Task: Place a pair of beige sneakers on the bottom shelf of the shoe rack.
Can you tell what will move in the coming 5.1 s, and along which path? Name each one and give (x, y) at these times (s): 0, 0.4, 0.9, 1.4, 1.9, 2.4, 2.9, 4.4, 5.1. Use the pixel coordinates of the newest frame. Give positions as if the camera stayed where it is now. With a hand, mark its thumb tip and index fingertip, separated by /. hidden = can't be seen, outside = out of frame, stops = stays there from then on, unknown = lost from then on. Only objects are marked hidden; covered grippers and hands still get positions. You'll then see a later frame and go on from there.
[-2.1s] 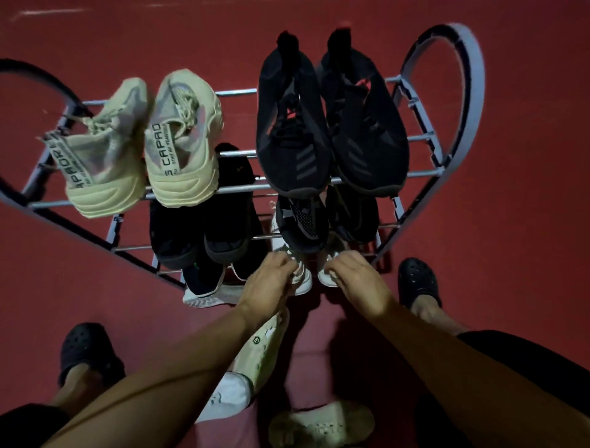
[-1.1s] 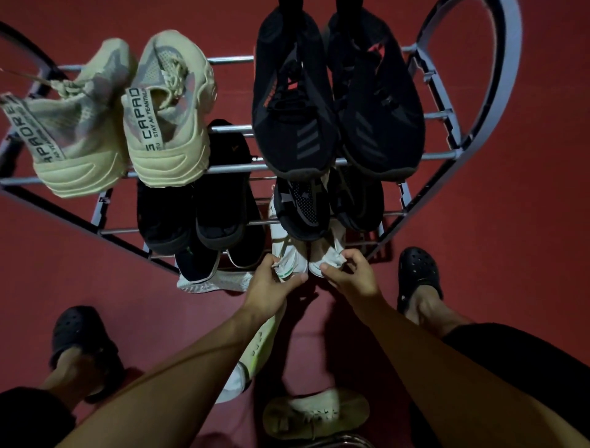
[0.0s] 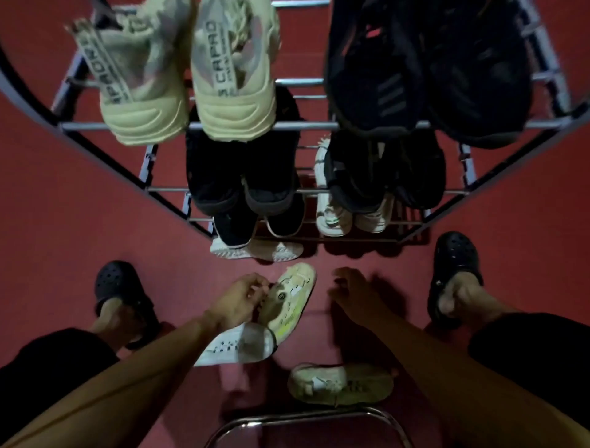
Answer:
beige sneaker with yellow accent: (340, 384) (340, 384) (338, 387) (277, 329) (240, 332) (232, 335) (223, 332) (262, 292) (294, 317)
beige sneaker with yellow accent: (287, 301) (287, 301) (287, 301) (287, 301) (283, 291) (292, 297) (316, 335) (278, 377) (283, 374)
left hand: (264, 288)/(268, 288) (230, 318)/(235, 319) (228, 308)/(230, 310) (252, 320)/(252, 319) (211, 323)/(217, 329) (201, 327)/(198, 338) (171, 330)/(163, 341) (255, 337)/(250, 319) (292, 400)/(267, 322)
right hand: (329, 293)/(334, 277) (294, 369)/(310, 359) (314, 371)/(318, 371) (264, 311)/(264, 311) (291, 287)/(286, 283) (297, 290)/(309, 289) (329, 339)/(317, 333) (251, 348)/(253, 317) (286, 319)/(283, 323)

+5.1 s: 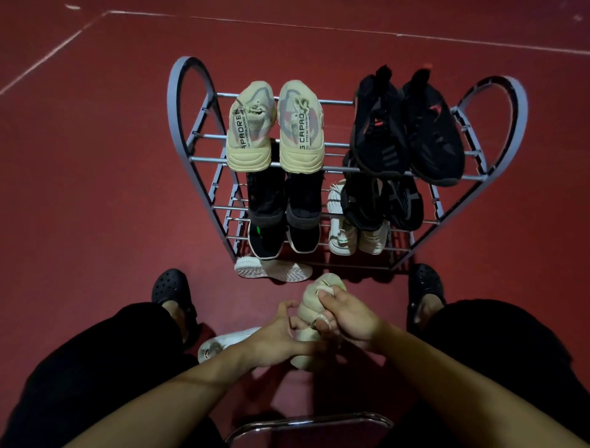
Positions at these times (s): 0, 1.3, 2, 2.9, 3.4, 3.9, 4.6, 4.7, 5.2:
beige sneaker with yellow accent: (321, 300) (334, 331) (314, 278) (303, 297) (304, 272) (299, 270) (299, 276) (299, 277) (301, 268)
beige sneaker with yellow accent: (309, 349) (286, 334) (259, 282) (259, 301) (267, 279) (275, 274) (276, 278) (277, 279) (279, 267)
left hand: (325, 347)/(301, 303) (293, 364)/(285, 339) (265, 314)/(265, 302) (270, 331)/(266, 323) (268, 303)/(272, 295) (285, 291)/(278, 283) (270, 281)/(278, 287) (272, 286)/(277, 289) (271, 275)/(270, 275)
right hand: (320, 294)/(317, 297) (338, 351)/(330, 336) (302, 320)/(310, 310) (314, 315)/(315, 317) (307, 293)/(301, 293) (295, 289)/(297, 272) (298, 282)/(300, 288) (298, 282)/(297, 289) (302, 271)/(301, 270)

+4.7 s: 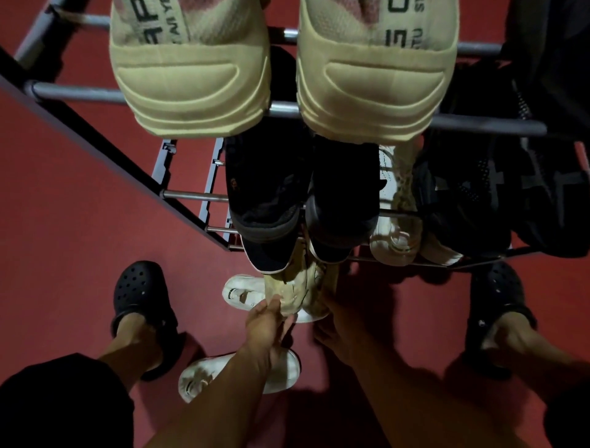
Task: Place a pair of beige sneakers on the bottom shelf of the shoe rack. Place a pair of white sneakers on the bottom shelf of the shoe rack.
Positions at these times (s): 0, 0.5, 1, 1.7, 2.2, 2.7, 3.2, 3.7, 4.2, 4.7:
beige sneaker with yellow accent: (320, 285) (323, 271) (329, 261) stops
beige sneaker with yellow accent: (287, 285) (290, 266) (291, 259) stops
white low-top sneaker: (267, 297) (267, 297) (280, 301) (272, 307) (308, 424) outside (333, 401) (332, 412) (318, 401) (318, 372)
left hand: (280, 297)/(287, 299) (279, 280)/(276, 277) (267, 297)/(276, 285) (238, 303)/(241, 298) (316, 359)/(307, 360) (228, 371)/(224, 366) (196, 400)/(213, 376) (206, 398)/(221, 380) (235, 386)/(227, 381) (244, 390)/(251, 385)
right hand: (318, 294)/(316, 298) (323, 274)/(322, 271) (321, 297)/(317, 282) (292, 336)/(294, 317) (304, 394)/(308, 365) (338, 404)/(355, 407) (316, 395)/(323, 391) (322, 396)/(329, 395) (304, 411)/(303, 403) (347, 332)/(362, 308)

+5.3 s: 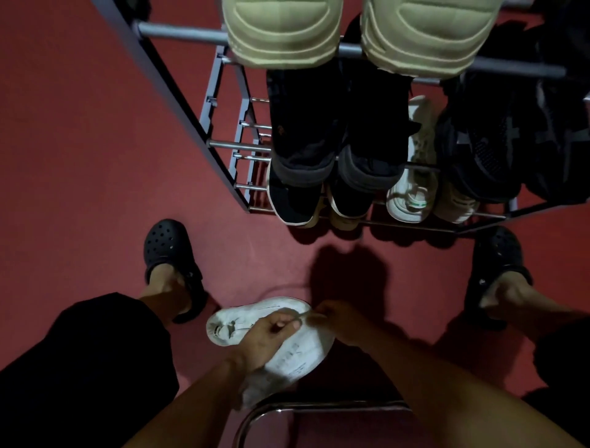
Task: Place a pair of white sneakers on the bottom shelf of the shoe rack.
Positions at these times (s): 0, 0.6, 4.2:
white low-top sneaker: (290, 357) (279, 367) (388, 235)
white low-top sneaker: (256, 320) (255, 318) (426, 235)
left hand: (299, 328)/(296, 326) (283, 334)/(280, 343) (382, 235)/(378, 237)
right hand: (307, 322)/(314, 322) (293, 312)/(300, 313) (424, 244)/(416, 240)

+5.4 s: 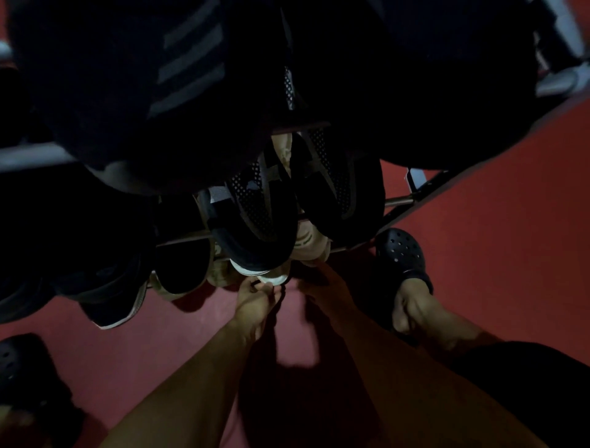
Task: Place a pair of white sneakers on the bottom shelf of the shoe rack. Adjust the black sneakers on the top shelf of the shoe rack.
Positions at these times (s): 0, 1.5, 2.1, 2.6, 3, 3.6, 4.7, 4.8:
black sneaker with red tabs: (147, 74) (147, 74) (234, 67) (236, 109) (235, 104) outside (356, 1) (351, 14)
black sneaker with red tabs: (410, 69) (410, 69) (337, 52) (341, 76) (346, 76) outside (232, 16) (235, 31)

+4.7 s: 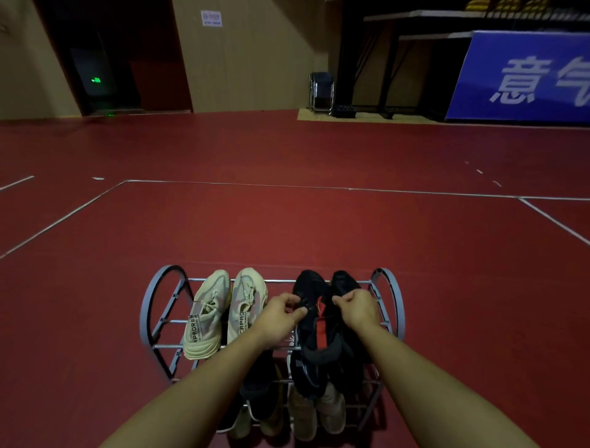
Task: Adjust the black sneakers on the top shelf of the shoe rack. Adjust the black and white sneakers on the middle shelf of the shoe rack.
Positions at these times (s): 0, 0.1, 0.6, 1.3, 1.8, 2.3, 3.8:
black and white mesh sneaker: (309, 379) (309, 379) (309, 379) (309, 379) (309, 379) (309, 379) (297, 393)
black and white mesh sneaker: (348, 377) (348, 377) (348, 377) (348, 377) (348, 377) (348, 377) (335, 393)
left hand: (305, 307)/(298, 299) (309, 319)/(301, 306) (334, 364)/(325, 328) (316, 356)/(305, 315) (227, 423)/(216, 405) (249, 417)/(240, 407) (302, 407)/(282, 404)
right hand: (335, 299)/(348, 311) (333, 307)/(344, 323) (359, 363)/(356, 328) (330, 337)/(335, 311) (279, 426)/(286, 394) (281, 413)/(295, 379) (329, 381)/(344, 378)

